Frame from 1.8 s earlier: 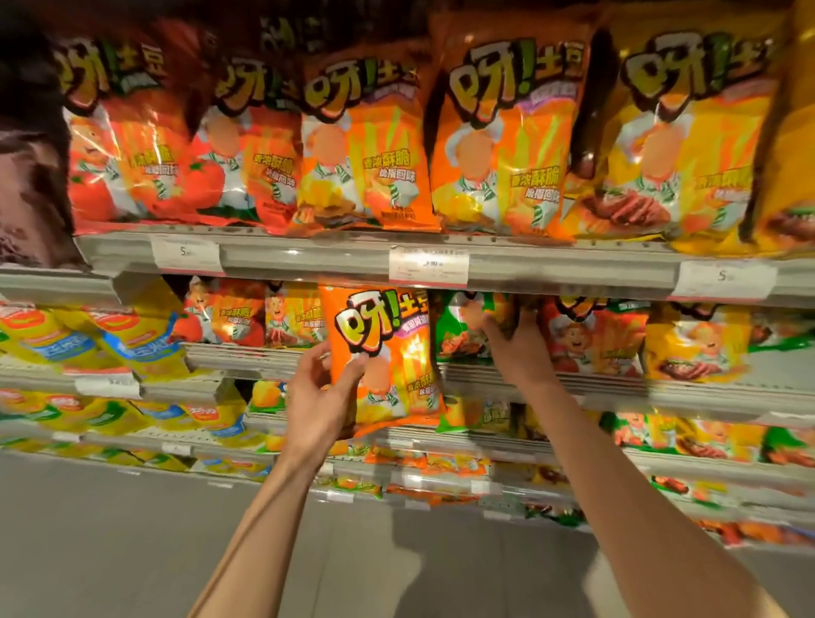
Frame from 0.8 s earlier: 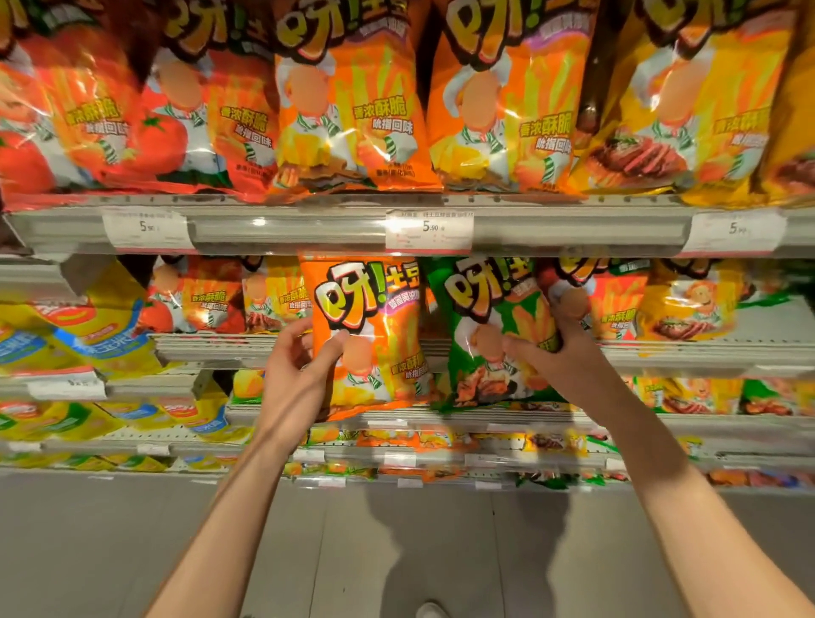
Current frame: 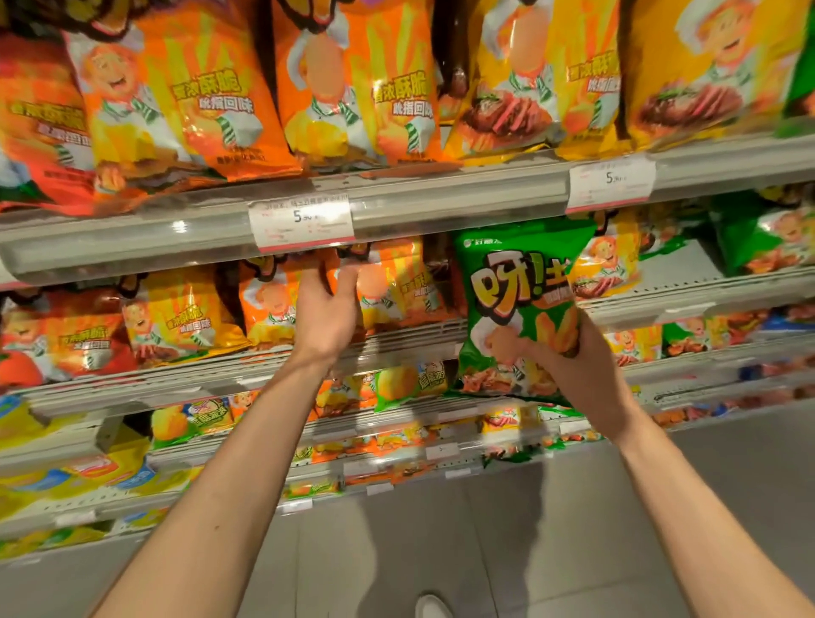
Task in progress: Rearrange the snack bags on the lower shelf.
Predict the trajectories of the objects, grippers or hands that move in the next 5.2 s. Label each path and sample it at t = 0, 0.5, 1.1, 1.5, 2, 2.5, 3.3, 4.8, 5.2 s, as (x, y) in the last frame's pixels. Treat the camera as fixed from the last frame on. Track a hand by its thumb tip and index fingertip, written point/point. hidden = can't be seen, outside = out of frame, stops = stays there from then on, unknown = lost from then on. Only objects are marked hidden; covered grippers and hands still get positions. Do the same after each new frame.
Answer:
green potato snack bag: (520, 312) (518, 314) (611, 369) (734, 324) (686, 251) (670, 247) stops
red tomato snack bag: (513, 270) (513, 270) (513, 270) (513, 270) (513, 270) (513, 270) (513, 270) (560, 297) (543, 360)
left hand: (348, 262)/(340, 263) (377, 275)/(351, 270) (401, 370)/(396, 359) (540, 358)/(538, 347) (573, 290)/(550, 276) (566, 288)/(545, 271) (506, 291)/(479, 276) (530, 310)/(504, 286) (481, 408)/(458, 391)
right hand: (511, 344)/(540, 324) (514, 345)/(533, 309) (609, 404)/(615, 369) (757, 348)/(757, 328) (718, 239)/(723, 214) (705, 236)/(702, 214) (699, 267)/(701, 258) (566, 280)/(583, 296) (551, 372)/(549, 361)

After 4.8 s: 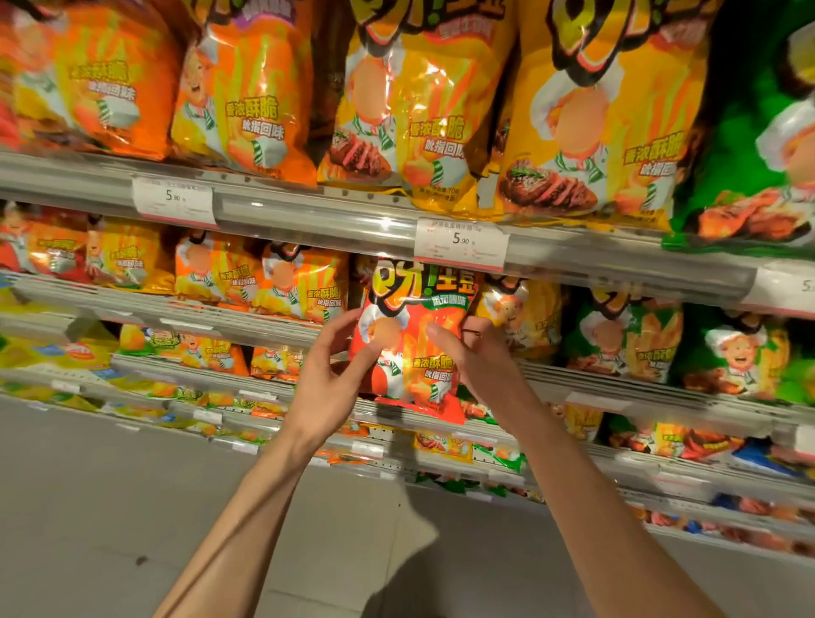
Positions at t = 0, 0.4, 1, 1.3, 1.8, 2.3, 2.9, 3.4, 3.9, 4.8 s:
red tomato snack bag: (414, 338) (378, 388) (168, 400) (112, 337) (118, 309) (140, 306) (152, 300) (153, 301) (94, 258) (107, 248)
yellow potato snack bag: (127, 255) (127, 255) (127, 255) (127, 255) (127, 255) (135, 250) (119, 249) (93, 245) outside outside
left hand: (380, 340)/(369, 310) (285, 410)/(275, 387) outside outside (1, 294)/outside (92, 251)/(92, 234) (91, 246)/(92, 247) (63, 239)/(63, 228) outside outside
right hand: (425, 323)/(440, 344) (375, 403)/(388, 393) (141, 428)/(175, 403) (86, 355)/(122, 333) (97, 330)/(126, 310) (123, 312)/(153, 309) (134, 296)/(181, 300) (150, 300)/(170, 307) (107, 236)/(113, 250) (111, 246)/(138, 239)

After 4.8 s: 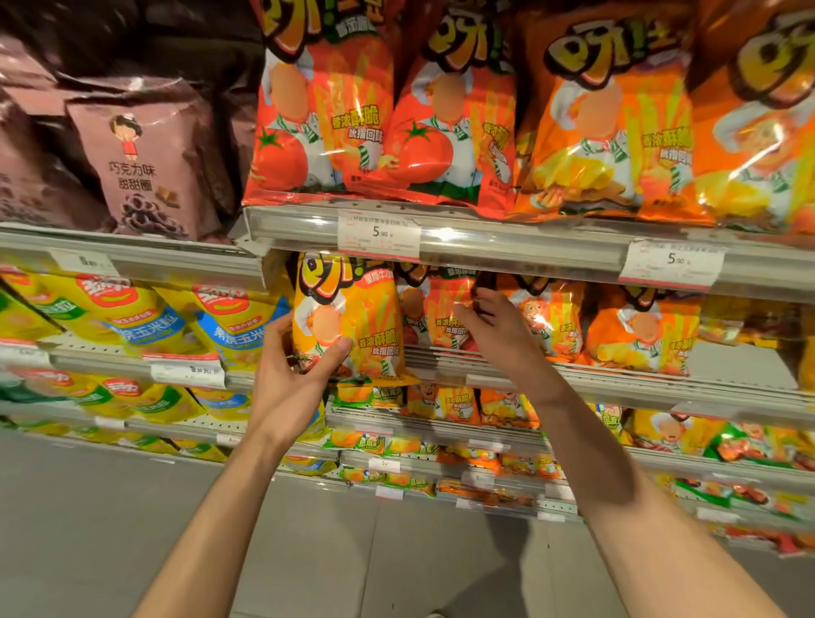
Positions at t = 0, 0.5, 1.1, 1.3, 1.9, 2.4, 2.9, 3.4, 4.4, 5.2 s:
yellow potato snack bag: (350, 319) (389, 363) (614, 443) (705, 445) outside (766, 344) (769, 344) (754, 330) stops
orange potato snack bag: (442, 403) (442, 403) (442, 403) (442, 403) (442, 403) (442, 403) (442, 403) (442, 403) (442, 403) (446, 386)
left hand: (350, 340)/(310, 316) (366, 413)/(340, 371) (420, 427)/(414, 404) (503, 423)/(496, 405) (682, 380)/(666, 360) (667, 360)/(638, 327) (664, 350)/(643, 324) (595, 411)/(596, 399) (401, 428)/(404, 420) (431, 393)/(416, 366)
right hand: (454, 304)/(461, 295) (402, 362)/(406, 357) (652, 480)/(658, 432) (739, 465)/(725, 446) outside outside/(811, 294) (813, 338)/(794, 330) (813, 429)/(809, 427) (552, 449)/(545, 451) (472, 405)/(475, 394)

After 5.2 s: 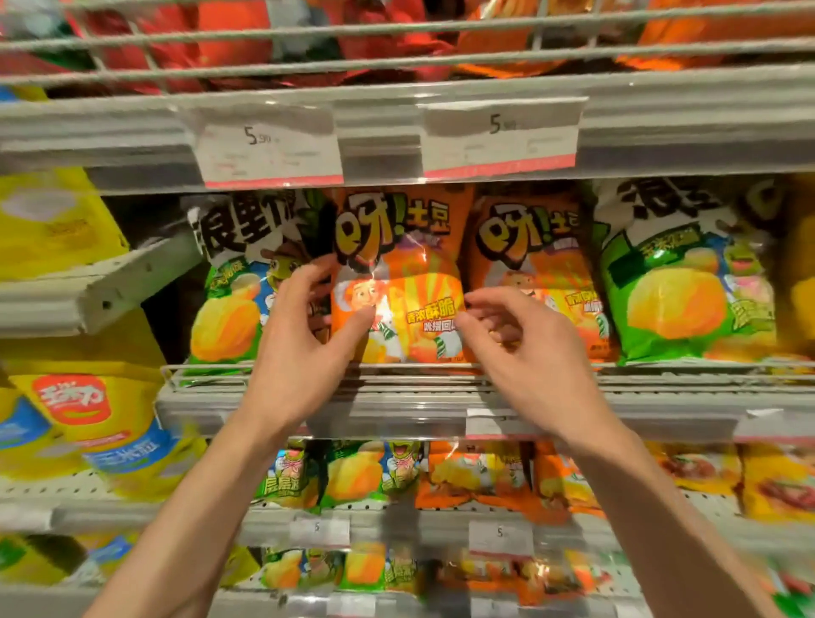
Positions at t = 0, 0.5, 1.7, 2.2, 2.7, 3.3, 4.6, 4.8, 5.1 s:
green and white chip bag: (685, 274) (685, 274) (629, 280) (597, 306) (435, 330) (243, 323) (387, 285) (412, 293) (412, 293)
orange potato snack bag: (399, 274) (400, 285) (408, 297) (408, 297) (405, 288) (403, 280) (547, 279) (554, 281) (650, 267)
left hand: (370, 306)/(337, 258) (374, 308)/(338, 256) (366, 302)/(345, 269) (548, 297)/(517, 273) (398, 350)/(344, 291) (218, 328)/(169, 276) (370, 315)/(322, 283) (360, 301)/(297, 262) (383, 307)/(325, 262)
right hand: (459, 314)/(464, 301) (451, 320)/(460, 309) (613, 303)/(693, 225) (684, 298)/(658, 278) (530, 335)/(515, 318) (409, 306)/(461, 277) (624, 274)/(606, 291) (626, 274)/(608, 289) (732, 257)/(711, 261)

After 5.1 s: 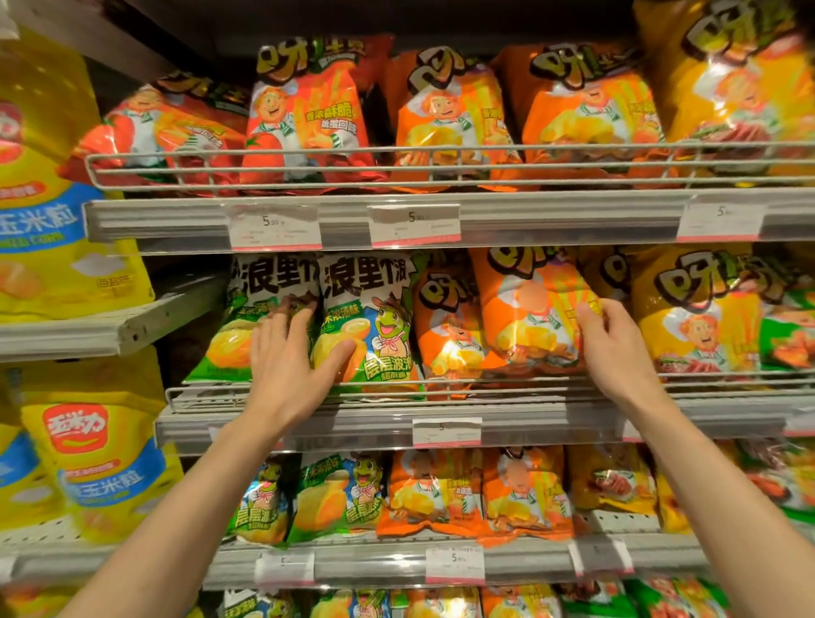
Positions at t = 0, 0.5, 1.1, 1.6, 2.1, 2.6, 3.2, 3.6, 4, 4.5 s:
orange potato snack bag: (535, 310) (546, 310) (569, 328) stops
left hand: (347, 339)/(305, 309) (347, 335)/(295, 317) (346, 344)/(301, 317) (338, 344)/(310, 317) (372, 337)/(369, 323) (529, 167)/(544, 151) outside outside outside outside
right hand: (580, 300)/(577, 306) (534, 311)/(551, 294) (548, 342)/(554, 314) (544, 354)/(560, 322) (562, 358)/(551, 342) outside outside outside outside outside

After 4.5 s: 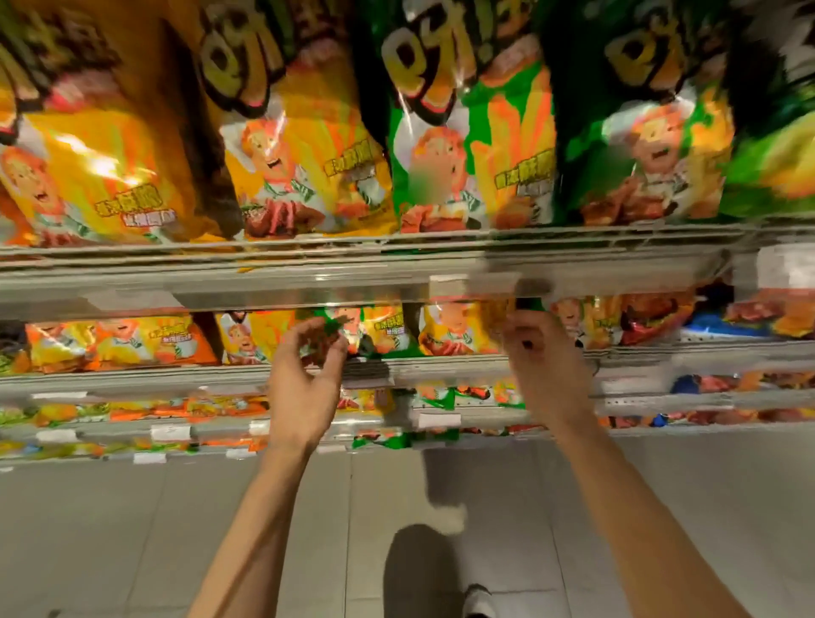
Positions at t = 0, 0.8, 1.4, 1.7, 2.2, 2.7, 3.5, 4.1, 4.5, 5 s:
yellow potato snack bag: (461, 327) (461, 327) (461, 312) (478, 308) (439, 357) (395, 365) (316, 361) (366, 313) (375, 294) (372, 303)
green potato snack bag: (369, 330) (369, 330) (369, 330) (369, 330) (369, 330) (380, 321) (396, 308) (472, 295) (466, 294) (460, 292)
left hand: (342, 338)/(330, 322) (371, 325)/(354, 303) (373, 330)/(357, 308) (373, 331)/(359, 307) (392, 341)/(397, 312) (378, 354)/(354, 321) (290, 362)/(260, 326) (342, 307)/(304, 276) (352, 302)/(313, 273) (379, 318)/(355, 279)
right hand: (502, 331)/(503, 323) (477, 303)/(507, 292) (487, 292)/(519, 262) (513, 273)/(532, 247) (472, 308)/(484, 290) (439, 323)/(436, 300) (405, 300)/(418, 278) (516, 292)/(527, 271) (503, 303)/(511, 278) (456, 316)/(482, 284)

